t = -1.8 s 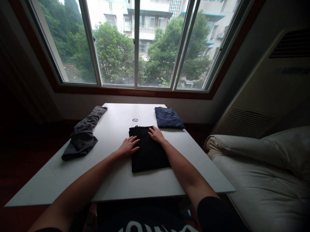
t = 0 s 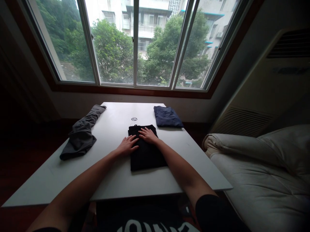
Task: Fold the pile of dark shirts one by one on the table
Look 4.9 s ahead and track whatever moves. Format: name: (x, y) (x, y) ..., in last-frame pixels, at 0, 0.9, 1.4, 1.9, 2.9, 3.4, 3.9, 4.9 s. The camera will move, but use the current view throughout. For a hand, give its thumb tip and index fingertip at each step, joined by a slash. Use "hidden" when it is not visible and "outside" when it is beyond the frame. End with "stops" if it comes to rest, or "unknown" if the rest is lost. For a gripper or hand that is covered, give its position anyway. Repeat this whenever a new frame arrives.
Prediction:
right hand: (139, 136)/(138, 132) (145, 132)/(146, 129) (146, 132)/(147, 129) (141, 136)/(139, 132) stops

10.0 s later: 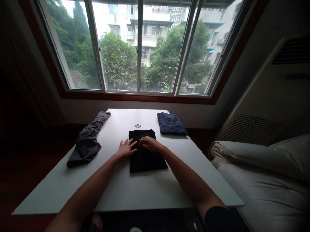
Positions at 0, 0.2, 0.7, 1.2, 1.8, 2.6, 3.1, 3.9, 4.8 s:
black folded shirt: (146, 152) (141, 143) (139, 138) (137, 136) (136, 133) (171, 144) (176, 92) (172, 120) (170, 123)
gray printed T-shirt: (88, 140) (88, 140) (88, 140) (88, 140) (88, 140) (88, 140) (88, 140) (88, 140) (107, 140)
left hand: (138, 150)/(137, 143) (132, 144)/(131, 139) (128, 140)/(132, 138) (133, 146)/(134, 146) (128, 141)/(131, 138) (151, 100)/(148, 104) (170, 86)/(169, 88) (156, 138)/(157, 136) (124, 144)/(128, 144)
right hand: (143, 145)/(140, 146) (141, 152)/(137, 152) (134, 158)/(131, 147) (144, 150)/(139, 146) (142, 150)/(139, 142) (179, 100)/(178, 99) (192, 85)/(192, 85) (170, 127)/(170, 123) (149, 133)/(148, 134)

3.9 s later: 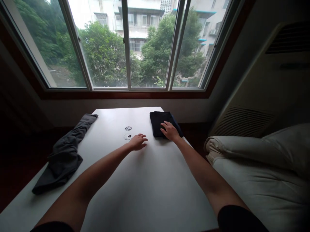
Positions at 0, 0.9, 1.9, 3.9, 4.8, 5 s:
gray printed T-shirt: (65, 151) (74, 156) (102, 180) (100, 162) (95, 177) (97, 179)
left hand: (146, 145)/(147, 141) (106, 157)/(112, 156) (102, 148)/(99, 148) unknown
right hand: (162, 130)/(162, 125) (138, 139)/(137, 140) (132, 143)/(132, 142) (120, 152)/(125, 155) (127, 215)/(124, 197) (131, 202)/(130, 199)

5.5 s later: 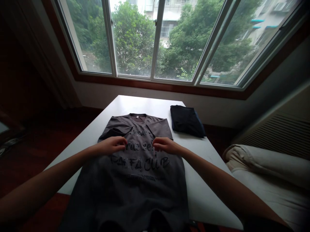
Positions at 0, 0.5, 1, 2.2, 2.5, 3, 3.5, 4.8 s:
gray printed T-shirt: (137, 162) (137, 158) (138, 158) (136, 138) (135, 135) (136, 134) (136, 134) (130, 143)
left hand: (125, 147)/(127, 145) (92, 120)/(89, 120) (125, 125)/(122, 120) (129, 108)/(127, 106) (127, 106)/(126, 104) (133, 116)/(133, 113) (137, 120)/(136, 115) (133, 157)/(139, 152)
right hand: (154, 147)/(154, 148) (176, 125)/(175, 124) (152, 130)/(153, 125) (142, 110)/(144, 107) (143, 108)/(145, 106) (142, 116)/(145, 112) (144, 119)/(145, 115) (171, 117)/(175, 112)

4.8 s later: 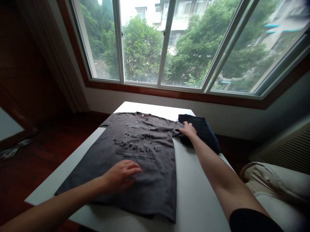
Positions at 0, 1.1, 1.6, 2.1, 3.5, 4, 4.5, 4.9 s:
gray printed T-shirt: (133, 155) (135, 152) (134, 153) (134, 153) (135, 150) (136, 153) (143, 151) (144, 156)
left hand: (134, 180)/(142, 174) (173, 213)/(177, 206) (176, 219)/(179, 196) (176, 226)/(182, 212) (176, 212)/(178, 210) unknown
right hand: (179, 129)/(184, 124) (179, 114)/(180, 115) (181, 117)/(180, 118) (173, 115)/(173, 117) (165, 120)/(169, 117) (167, 119)/(167, 114) (172, 120)/(174, 117) (165, 125)/(169, 123)

